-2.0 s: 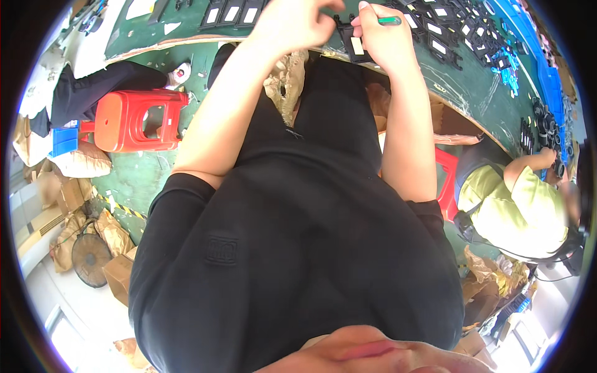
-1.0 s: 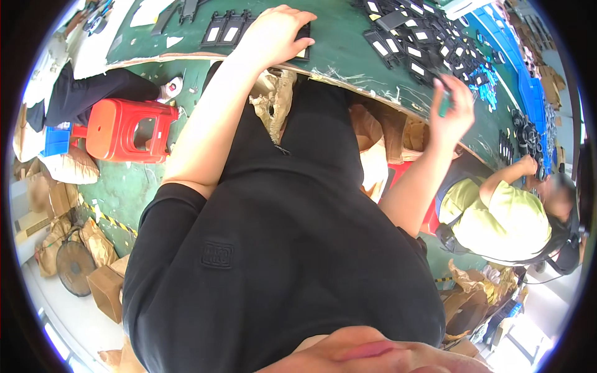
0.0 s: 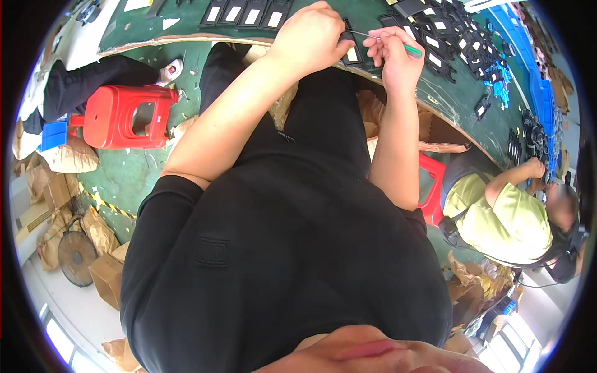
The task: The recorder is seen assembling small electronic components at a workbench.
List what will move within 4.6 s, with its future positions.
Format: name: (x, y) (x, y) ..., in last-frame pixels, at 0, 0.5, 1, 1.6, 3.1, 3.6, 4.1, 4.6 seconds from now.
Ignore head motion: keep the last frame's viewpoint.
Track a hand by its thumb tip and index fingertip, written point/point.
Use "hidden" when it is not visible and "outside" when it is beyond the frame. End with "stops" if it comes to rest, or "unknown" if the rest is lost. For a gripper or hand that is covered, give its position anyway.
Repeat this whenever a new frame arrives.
green-handled screwdriver: (407, 48) (396, 55) (394, 57) (395, 53) (379, 64) (424, 126) (414, 93) (402, 65)
black plastic part with white label: (350, 48) (350, 48) (350, 48) (351, 49) (346, 45) (410, 77) (479, 100) (476, 100)
black plastic part with white label: (275, 17) (275, 17) (275, 17) (275, 17) hidden (295, 20) (350, 51) (353, 52)
left hand: (349, 45)/(333, 37) (347, 45)/(333, 38) (348, 45)/(334, 37) (349, 46)/(336, 38) (306, 13)/outside (294, 23)/(306, 2) (353, 49)/(351, 30) (354, 50)/(346, 38)
right hand: (383, 35)/(369, 31) (375, 38)/(364, 36) (374, 40)/(364, 37) (375, 39)/(363, 38) (357, 45)/(352, 43) (409, 99)/(418, 95) (473, 102)/(476, 101) (379, 45)/(372, 42)

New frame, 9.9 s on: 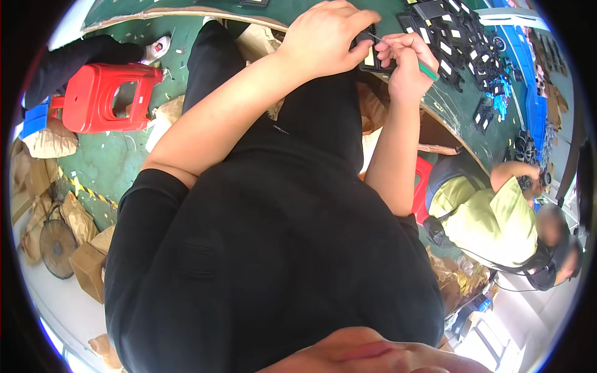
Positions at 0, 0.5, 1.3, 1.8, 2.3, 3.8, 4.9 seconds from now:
green-handled screwdriver: (423, 68) (416, 60) (418, 53) (421, 56) (418, 54) (467, 145) (406, 60)
black plastic part with white label: (368, 50) (365, 50) (366, 49) (367, 50) (366, 50) (472, 118) (472, 111)
black plastic part with white label: hidden hidden hidden hidden hidden (321, 18) (351, 38)
left hand: (367, 42)/(369, 19) (364, 41)/(366, 12) (366, 41)/(366, 17) (366, 41)/(364, 19) (366, 41)/(365, 18) (322, 20)/outside (352, 33)/(343, 19)
right hand: (398, 41)/(387, 42) (391, 40)/(381, 37) (389, 35)/(378, 37) (394, 36)/(382, 36) (390, 37)/(379, 35) (469, 126)/(475, 124) (378, 33)/(375, 36)

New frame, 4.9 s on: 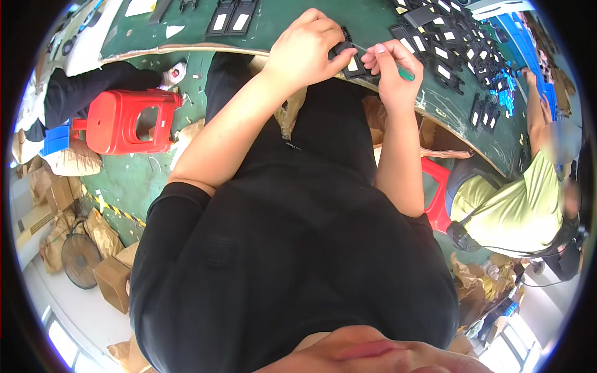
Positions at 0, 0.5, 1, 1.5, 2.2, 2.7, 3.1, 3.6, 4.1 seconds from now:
right hand: (374, 50)/(370, 53) (372, 54)/(369, 51) (383, 38)/(371, 48) (376, 42)/(372, 53) (376, 41)/(370, 54) (379, 41)/(370, 53) (375, 39)/(366, 50) (373, 41)/(367, 52) (371, 45)/(362, 51)

